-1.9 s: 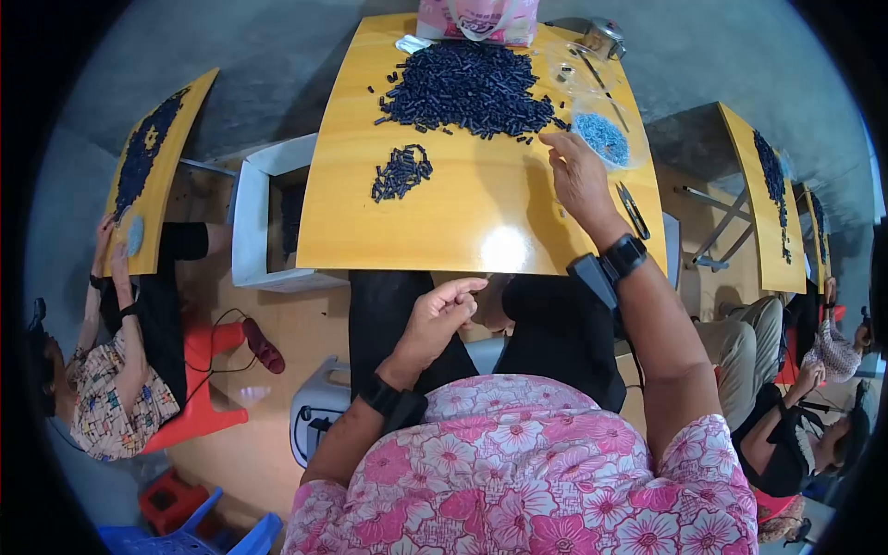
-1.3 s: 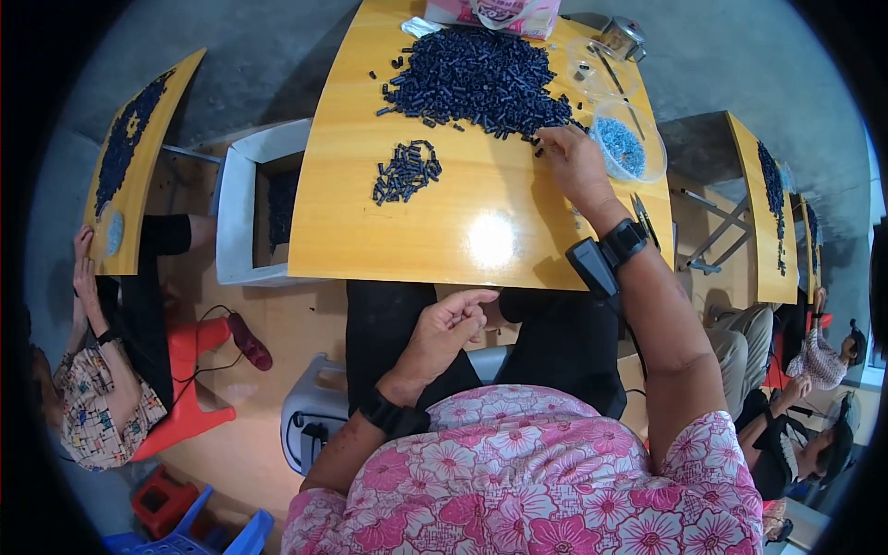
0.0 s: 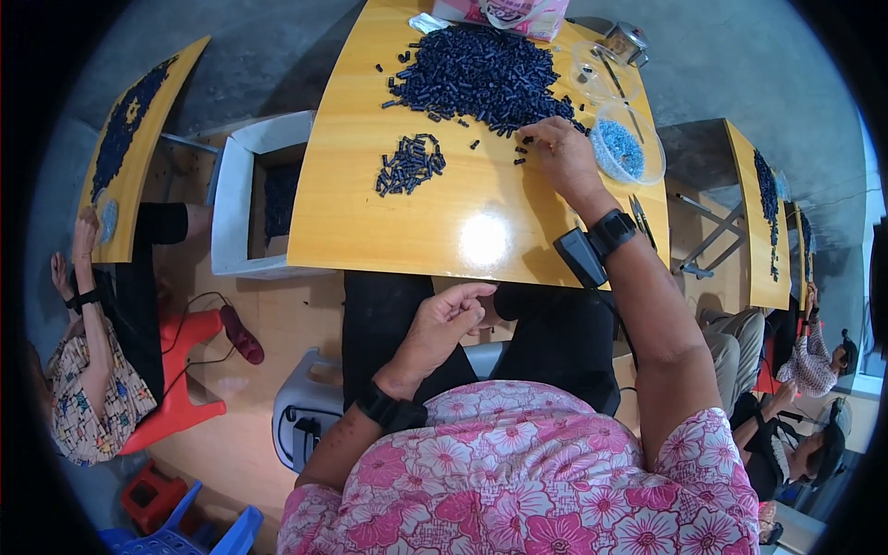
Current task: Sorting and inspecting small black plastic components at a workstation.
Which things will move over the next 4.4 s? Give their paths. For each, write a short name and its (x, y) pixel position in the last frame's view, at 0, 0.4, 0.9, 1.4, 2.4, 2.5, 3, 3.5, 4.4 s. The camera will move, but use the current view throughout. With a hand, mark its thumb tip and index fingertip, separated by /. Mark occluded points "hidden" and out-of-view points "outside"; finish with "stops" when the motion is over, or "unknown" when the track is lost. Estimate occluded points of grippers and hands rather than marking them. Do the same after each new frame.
right hand: (530, 149)/(525, 134) (548, 154)/(539, 135) (514, 177)/(505, 167) (533, 167)/(518, 156) (494, 160)/(482, 142) (494, 153)/(483, 125) (503, 140)/(479, 122) (516, 148)/(493, 136) (532, 153)/(533, 138)

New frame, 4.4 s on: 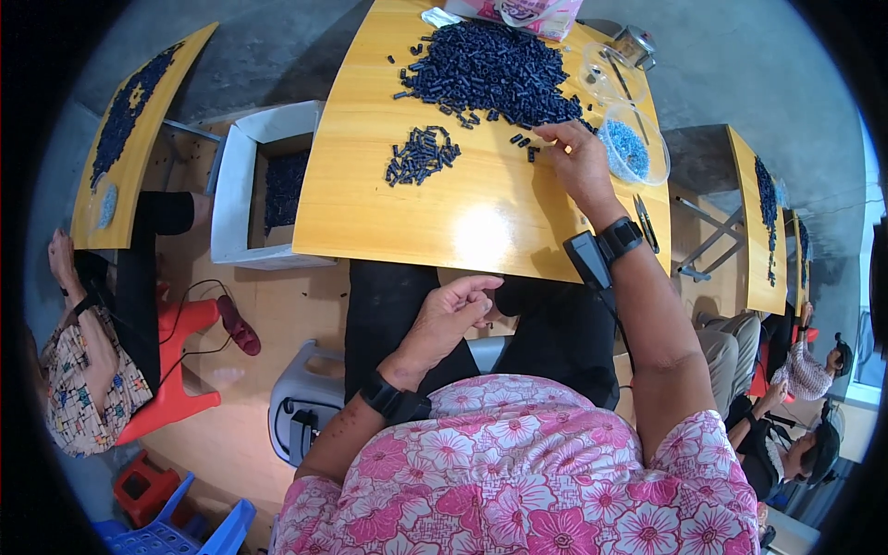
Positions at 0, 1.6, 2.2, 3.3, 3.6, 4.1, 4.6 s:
small black plastic sleeve: hidden hidden (519, 141) (528, 178) (531, 190) stops
right hand: (540, 149)/(541, 135) (518, 169)/(518, 152) (516, 159)/(522, 128) (536, 193)/(531, 183) (573, 190)/(570, 177) (536, 211)/(544, 208) (542, 227)/(549, 223)

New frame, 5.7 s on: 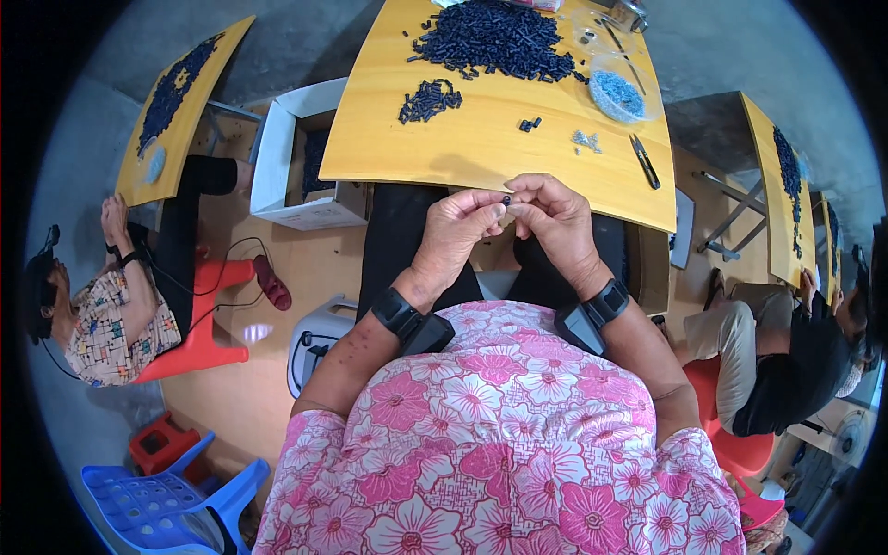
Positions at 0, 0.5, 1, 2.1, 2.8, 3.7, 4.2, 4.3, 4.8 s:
small black plastic sleeve: (506, 200) (503, 214) (501, 226) (499, 222) stops
left hand: (498, 211)/(505, 200) (504, 223)/(508, 216) (497, 231)/(500, 229) (494, 227)/(498, 223) stops
right hand: (516, 202)/(513, 195) (519, 221)/(508, 209) (588, 161)/(591, 163) (592, 163)/(596, 162) (583, 151)/(583, 140) (588, 163)/(581, 155) (584, 167)/(580, 161) stops

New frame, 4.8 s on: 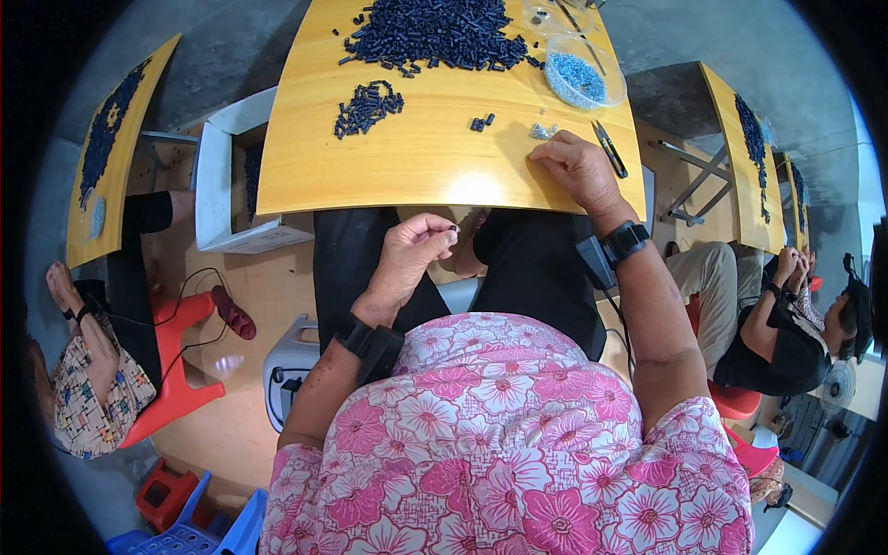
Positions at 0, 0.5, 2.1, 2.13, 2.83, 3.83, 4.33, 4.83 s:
right hand: (543, 163)/(537, 157) (544, 162)/(541, 157) (475, 230)/(467, 216) (474, 232)/(466, 217) (463, 236)/(460, 232) (395, 122)/(390, 113) (403, 120)/(402, 120) (399, 129)/(387, 117)

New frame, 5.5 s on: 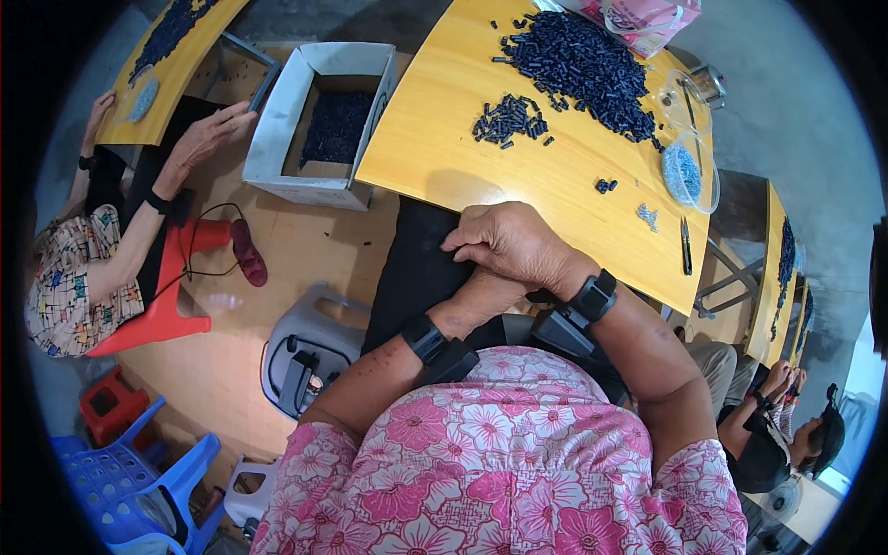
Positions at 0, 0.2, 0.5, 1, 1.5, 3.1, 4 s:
small black plastic sleeve: hidden hidden hidden (551, 267) (542, 269) (575, 289) (573, 290)
thin black plastic pin: (506, 144) (506, 144) (507, 147) (533, 173) (557, 199) hidden (583, 293)
left hand: (549, 266)/(547, 242) (550, 275)/(553, 268) (550, 273)/(555, 267) (548, 273)/(551, 270) (539, 277)/(543, 273) (568, 300)/(570, 292) (566, 300)/(566, 292)
right hand: (469, 252)/(462, 244) (510, 176)/(505, 170) (519, 154)/(518, 150) (528, 187)/(529, 176) (563, 209)/(558, 200) unknown

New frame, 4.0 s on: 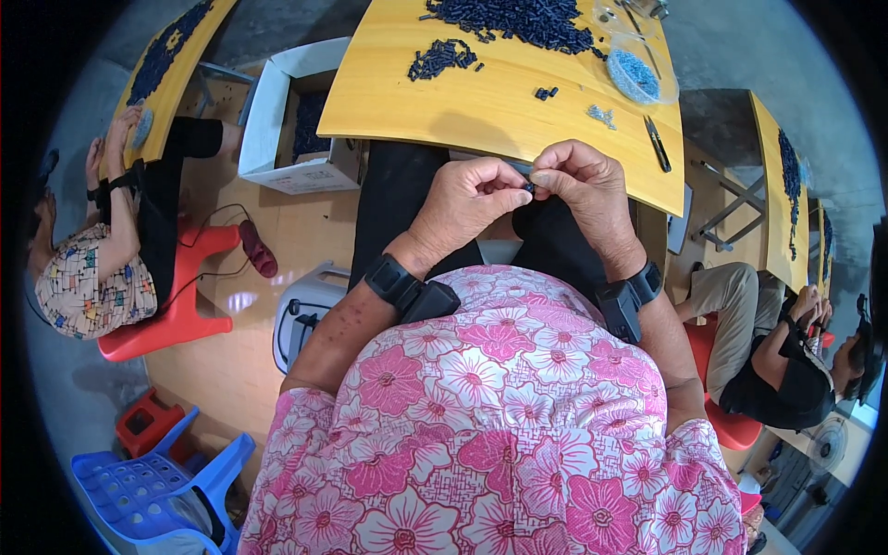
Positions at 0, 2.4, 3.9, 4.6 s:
right hand: (541, 174)/(538, 166) (531, 179)/(519, 174) (527, 187)/(516, 184) (533, 183)/(521, 188)

